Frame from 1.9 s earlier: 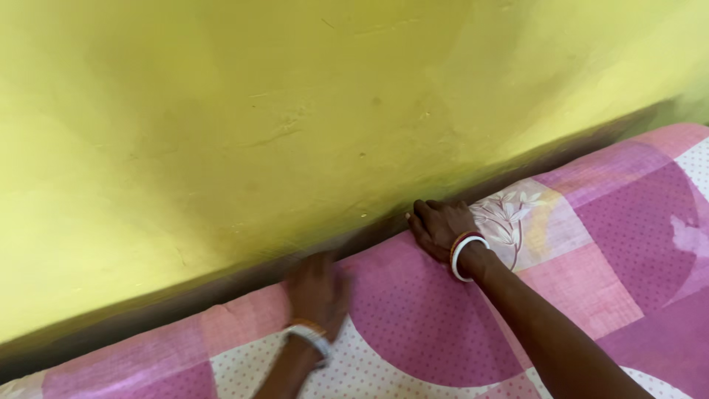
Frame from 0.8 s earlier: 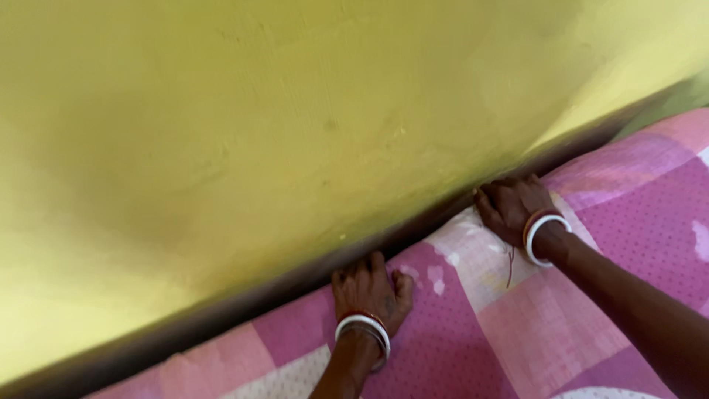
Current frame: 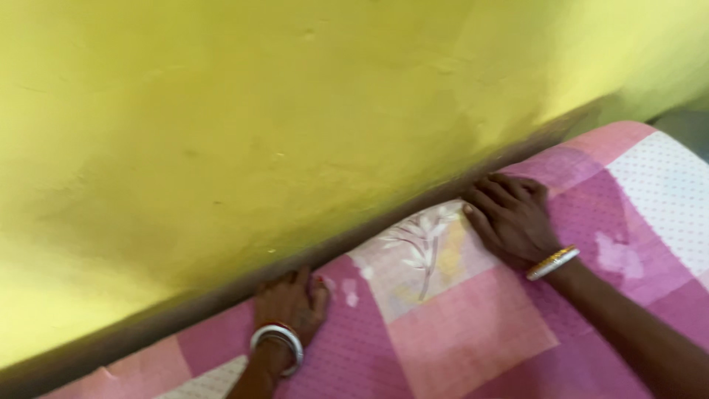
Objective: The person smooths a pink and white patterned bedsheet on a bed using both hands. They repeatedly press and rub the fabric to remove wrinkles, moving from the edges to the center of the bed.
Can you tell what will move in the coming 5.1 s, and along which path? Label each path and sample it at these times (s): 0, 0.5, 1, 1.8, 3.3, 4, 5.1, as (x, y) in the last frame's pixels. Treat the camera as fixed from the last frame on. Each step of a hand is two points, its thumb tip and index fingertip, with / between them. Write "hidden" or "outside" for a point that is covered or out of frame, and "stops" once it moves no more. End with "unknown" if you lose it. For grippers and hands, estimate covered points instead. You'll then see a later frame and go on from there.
pink and white patterned bedsheet: (465, 305) (505, 301) (521, 297) (497, 275) (513, 266) (491, 271) (524, 292)
left hand: (320, 279)/(306, 272) (431, 240)/(394, 210) (440, 242)/(397, 226) (492, 215)/(456, 181) (495, 215)/(456, 178) (461, 218)/(423, 198) (475, 234)/(456, 188)
right hand: (470, 207)/(468, 189) (461, 195)/(466, 189) (461, 186)/(469, 200) (528, 147)/(532, 147) (618, 117)/(639, 112) (525, 157)/(526, 151) (622, 187)/(654, 164)

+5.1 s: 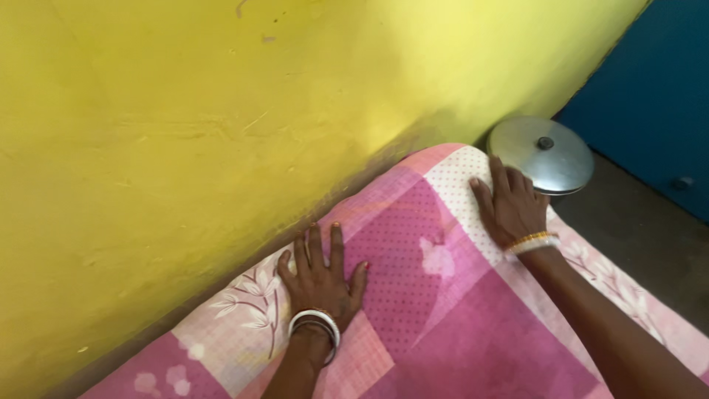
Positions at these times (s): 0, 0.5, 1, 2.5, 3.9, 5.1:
pink and white patterned bedsheet: (421, 305) (430, 315) (437, 323) (433, 368) (441, 331) outside
left hand: (363, 262)/(333, 223) (361, 266)/(332, 225) (356, 270)/(328, 230) (519, 382)/(528, 304) (581, 325)/(578, 278) outside/(651, 353)
right hand: (475, 183)/(496, 156) (499, 180)/(495, 208) (520, 247)/(549, 213) (597, 302)/(596, 307) (585, 344)/(604, 300) outside

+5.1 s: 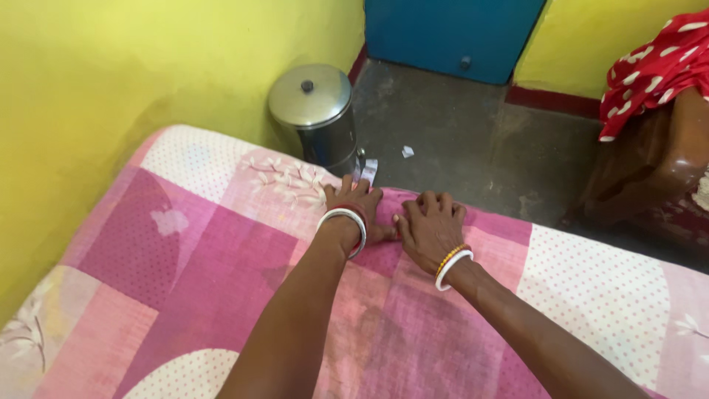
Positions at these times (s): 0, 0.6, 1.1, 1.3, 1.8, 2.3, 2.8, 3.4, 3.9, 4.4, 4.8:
pink and white patterned bedsheet: (343, 299) (355, 284) (371, 304) (379, 325) (400, 349) (406, 341) (430, 362) (455, 394) outside outside outside
left hand: (395, 239)/(379, 196) (409, 226)/(370, 198) (409, 241)/(389, 201) (417, 250)/(435, 212) (483, 296)/(455, 242) (492, 277)/(450, 232) (471, 274)/(496, 224) (561, 344)/(517, 294) (536, 352)/(514, 290) (542, 388)/(558, 329) outside/(693, 370)
right hand: (399, 223)/(408, 212) (410, 216)/(434, 231) (420, 243)/(440, 228) (446, 251)/(454, 221) (515, 288)/(531, 261) (545, 292)/(565, 271) (553, 274)/(562, 258) (620, 346)/(638, 333) (642, 335)/(651, 332) (657, 376)/(668, 336) outside

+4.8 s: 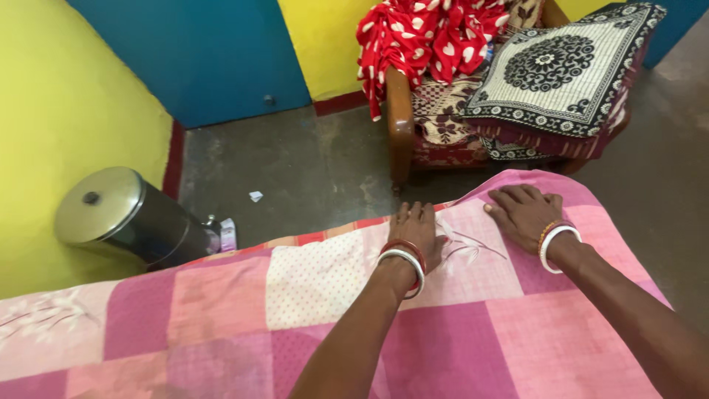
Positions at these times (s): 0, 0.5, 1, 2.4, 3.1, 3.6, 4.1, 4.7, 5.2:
pink and white patterned bedsheet: (399, 316) (403, 296) (424, 282) (363, 267) (195, 335) (153, 358) (123, 357) (84, 323) (74, 330)
left hand: (444, 240)/(427, 205) (479, 220)/(438, 225) (462, 210)/(452, 178) (383, 218)/(363, 185) (311, 227)/(283, 200) (278, 233)/(253, 209) (273, 226)/(254, 207) (171, 254)/(152, 235) (44, 310)/(22, 295)
right hand: (491, 212)/(494, 194) (482, 179)/(497, 183) (547, 152)/(555, 165) (450, 169)/(455, 166) (397, 168)/(404, 156) (317, 225)/(304, 201) (324, 219)/(314, 195) (200, 235)/(189, 212) (210, 227)/(198, 208)

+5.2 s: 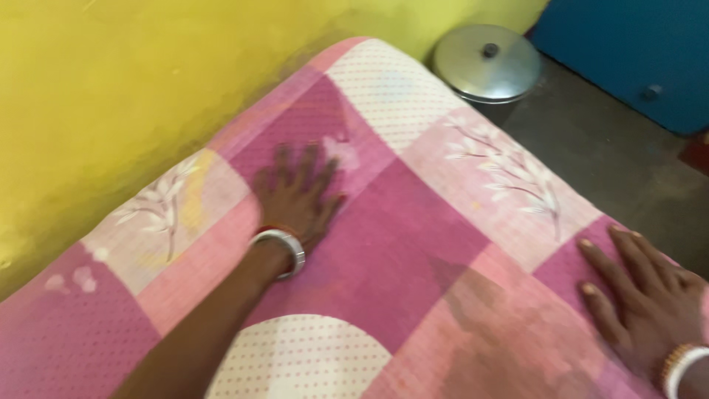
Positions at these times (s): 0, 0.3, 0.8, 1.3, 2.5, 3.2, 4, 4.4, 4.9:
pink and white patterned bedsheet: (354, 244) (324, 247) (237, 312) outside outside outside outside outside outside
left hand: (348, 196)/(340, 156) (306, 200)/(298, 162) (291, 234)/(276, 195) outside outside outside outside outside outside

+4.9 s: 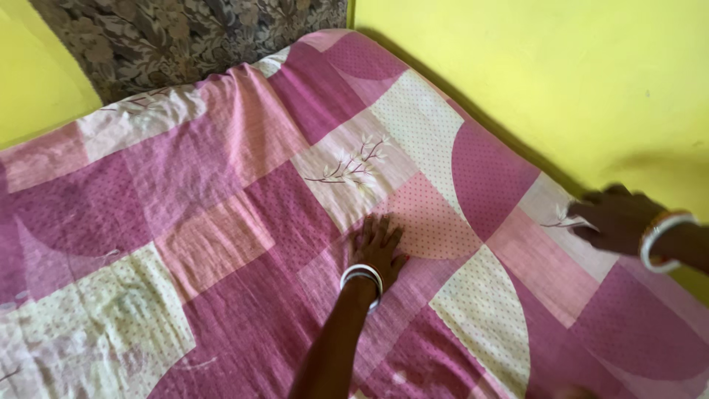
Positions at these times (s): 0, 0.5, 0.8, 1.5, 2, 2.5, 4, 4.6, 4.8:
pink and white patterned bedsheet: (310, 233) (311, 241) (299, 212) (292, 186) (254, 167) (241, 170) (156, 218) (88, 254) (97, 254)
left hand: (406, 254)/(398, 224) (333, 205)/(315, 171) (360, 207)/(338, 181) (367, 154)/(349, 135) (288, 115)/(286, 89) (182, 107)/(181, 109) (45, 157)/(46, 162) (66, 177)/(25, 150) (75, 198)/(20, 159)
right hand: (577, 233)/(573, 219) (434, 190)/(433, 167) (382, 179)/(375, 157) (377, 158)/(376, 134) (378, 126)/(379, 110) (406, 134)/(403, 118) (204, 169)/(205, 137) (125, 156)/(120, 134) (94, 155)/(102, 139)

